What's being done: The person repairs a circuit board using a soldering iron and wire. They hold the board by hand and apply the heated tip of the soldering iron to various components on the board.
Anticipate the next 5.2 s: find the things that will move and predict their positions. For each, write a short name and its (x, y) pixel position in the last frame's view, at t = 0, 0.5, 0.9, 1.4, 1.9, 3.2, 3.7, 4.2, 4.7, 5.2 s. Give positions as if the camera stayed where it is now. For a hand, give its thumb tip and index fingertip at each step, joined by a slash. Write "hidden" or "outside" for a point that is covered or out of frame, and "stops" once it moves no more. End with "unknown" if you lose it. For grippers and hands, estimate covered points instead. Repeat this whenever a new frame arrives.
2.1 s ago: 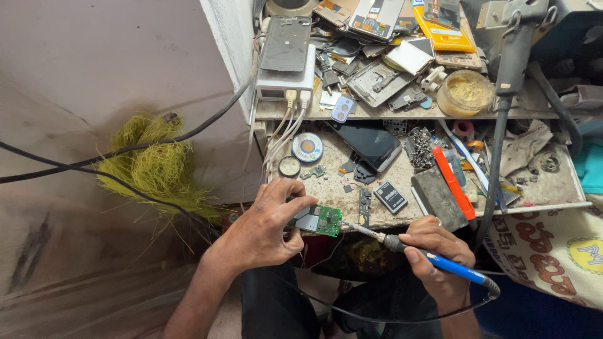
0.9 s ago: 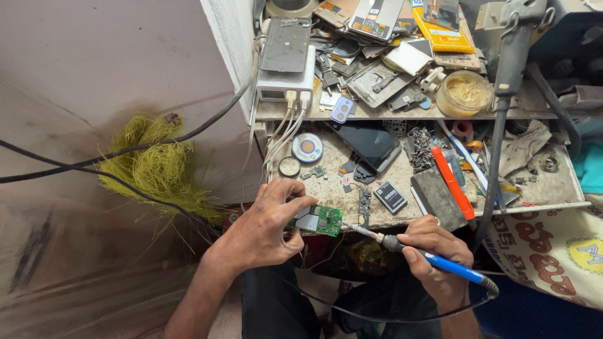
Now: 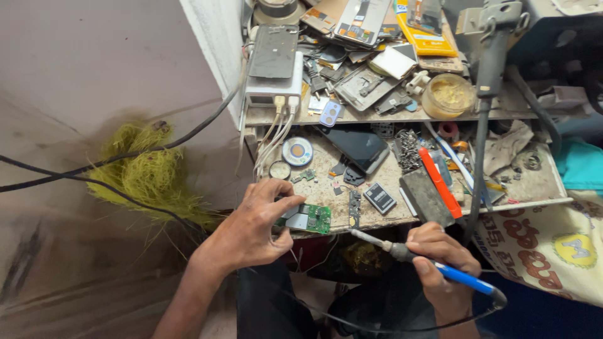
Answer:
blue soldering iron: (426, 263) (450, 259) (447, 258) (427, 254) (433, 266) (426, 267) (425, 267) (425, 266) (434, 251) (363, 201)
green circuit board: (301, 218) (322, 219) (302, 212) stops
small narrow black circuit board: (354, 207) (354, 207) (355, 209) (348, 224) (349, 227) (349, 227) (349, 227) (350, 226) (350, 226) (348, 234)
left hand: (287, 234)/(303, 198) (320, 231)/(321, 205) (364, 228)/(345, 217) (350, 240)/(335, 234) (352, 243)/(338, 238) stops
right hand: (414, 258)/(411, 246) (439, 250)/(436, 239) (435, 250)/(433, 239) (421, 248)/(415, 236) (419, 259)/(417, 249) (412, 260)/(410, 251) (412, 261)/(410, 251) (412, 260)/(410, 250) (415, 240)/(415, 228) (346, 189)/(355, 176)

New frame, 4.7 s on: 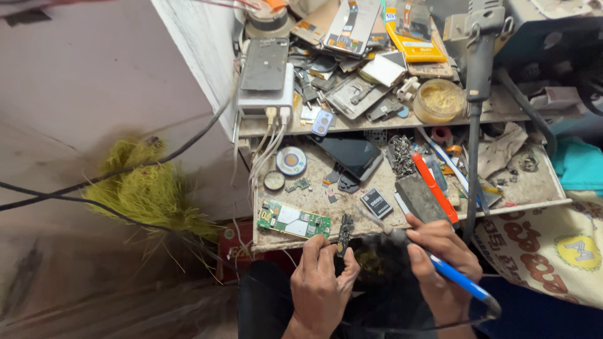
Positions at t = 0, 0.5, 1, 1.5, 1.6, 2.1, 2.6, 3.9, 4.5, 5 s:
blue soldering iron: (427, 256) (355, 208) (352, 206) (353, 206) (355, 207) (354, 206) (376, 223) (421, 275) stops
right hand: (408, 245)/(408, 233) (338, 197)/(346, 184) (336, 196)/(343, 184) (337, 196)/(344, 184) (339, 196)/(346, 184) (337, 195)/(345, 183) (363, 214)/(366, 201) (405, 269)/(404, 257) stops

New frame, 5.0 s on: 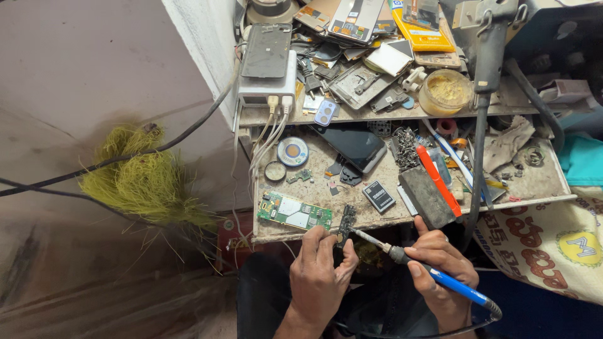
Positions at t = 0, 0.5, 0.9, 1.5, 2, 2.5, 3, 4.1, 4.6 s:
blue soldering iron: (425, 268) (426, 269) (424, 268) (426, 267) (426, 268) (423, 268) (441, 268) (429, 268) (482, 270)
right hand: (409, 262)/(408, 250) (412, 261)/(409, 250) (409, 261)/(407, 249) (411, 260)/(409, 250) (411, 261)/(408, 250) (410, 262)/(408, 250) (430, 264)/(424, 254) (415, 261)/(413, 248) (481, 271)/(469, 257)

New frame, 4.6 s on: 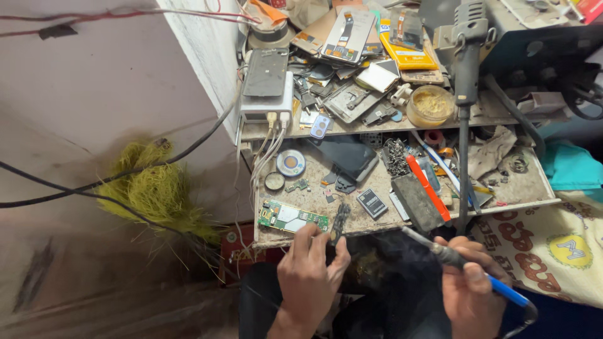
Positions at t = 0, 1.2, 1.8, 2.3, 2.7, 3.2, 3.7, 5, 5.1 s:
blue soldering iron: (471, 269) (441, 260) (437, 262) (455, 266) (459, 267) (459, 267) (459, 268) (462, 273) (463, 272)
small narrow black circuit board: (339, 223) (349, 204) stops
left hand: (341, 240)/(327, 236) (292, 308)/(287, 302) (296, 319)/(296, 311) (305, 312)/(304, 306) (305, 308)/(304, 304) (307, 312)/(305, 304) (306, 310)/(304, 304) (292, 316)/(290, 304) (291, 316)/(290, 305)
right hand: (470, 270)/(458, 257) (450, 263)/(430, 245) (439, 264)/(435, 247) (459, 263)/(448, 252) (465, 264)/(451, 252) (464, 262)/(450, 252) (463, 264)/(449, 252) (468, 273)/(453, 259) (467, 273)/(454, 258)

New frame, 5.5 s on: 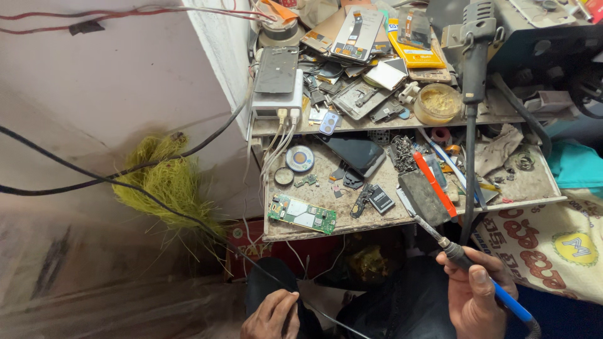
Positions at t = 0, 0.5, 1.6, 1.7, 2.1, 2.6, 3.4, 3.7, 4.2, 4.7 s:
blue soldering iron: (475, 269) (475, 270) (477, 271) (476, 271) (473, 270) (475, 269) (489, 277) (500, 272) (529, 275) (535, 274)
left hand: (296, 309)/(294, 295) (295, 305)/(296, 292) (314, 284)/(320, 269) (314, 286)/(320, 272) (320, 303)/(326, 287) (330, 300)/(335, 287) (357, 210)/(343, 215) (359, 209)/(339, 211) (325, 170)/(344, 146) (341, 145)/(341, 137)
right hand: (478, 270)/(467, 257) (477, 270)/(466, 256) (480, 274)/(468, 258) (479, 273)/(466, 258) (475, 270)/(464, 256) (477, 271)/(465, 256) (494, 281)/(483, 262) (508, 288)/(500, 260) (524, 288)/(529, 264) (535, 288)/(536, 264)

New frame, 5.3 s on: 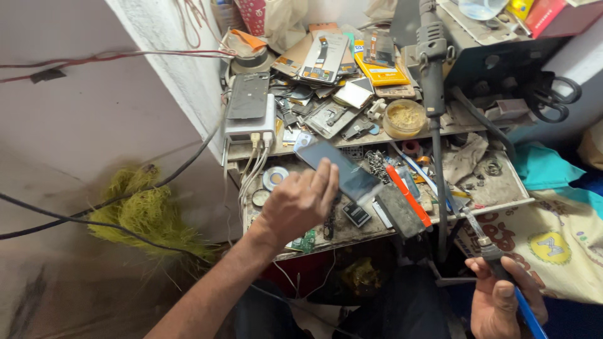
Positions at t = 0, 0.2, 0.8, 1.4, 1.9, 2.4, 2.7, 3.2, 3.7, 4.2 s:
blue soldering iron: (503, 274) (500, 273) (504, 272) (501, 274) (491, 271) (473, 272) (478, 272) (473, 262) (469, 257) (462, 258)
black smartphone: (337, 169) (307, 121) (242, 89) (237, 96) (253, 92) stops
shallow white workbench drawer: (381, 193) (381, 193) (381, 193) (381, 193) (381, 193) (381, 193) (379, 193) (381, 202) (381, 207) (383, 208)
left hand: (324, 176)/(333, 162) (291, 133)/(292, 115) (260, 91)/(256, 89) (268, 102)/(263, 96) (310, 217)/(295, 218) (354, 272)/(360, 245) (366, 263)/(362, 234) (367, 268)/(365, 245) (370, 276)/(366, 255) (367, 275)/(369, 256)
right hand: (506, 290)/(503, 271) (506, 290)/(502, 270) (508, 291)/(505, 272) (507, 292)/(501, 271) (493, 286)/(490, 269) (459, 279)/(468, 257) (461, 276)/(470, 258) (447, 263)/(457, 248) (435, 258)/(453, 244) (426, 259)/(446, 243)

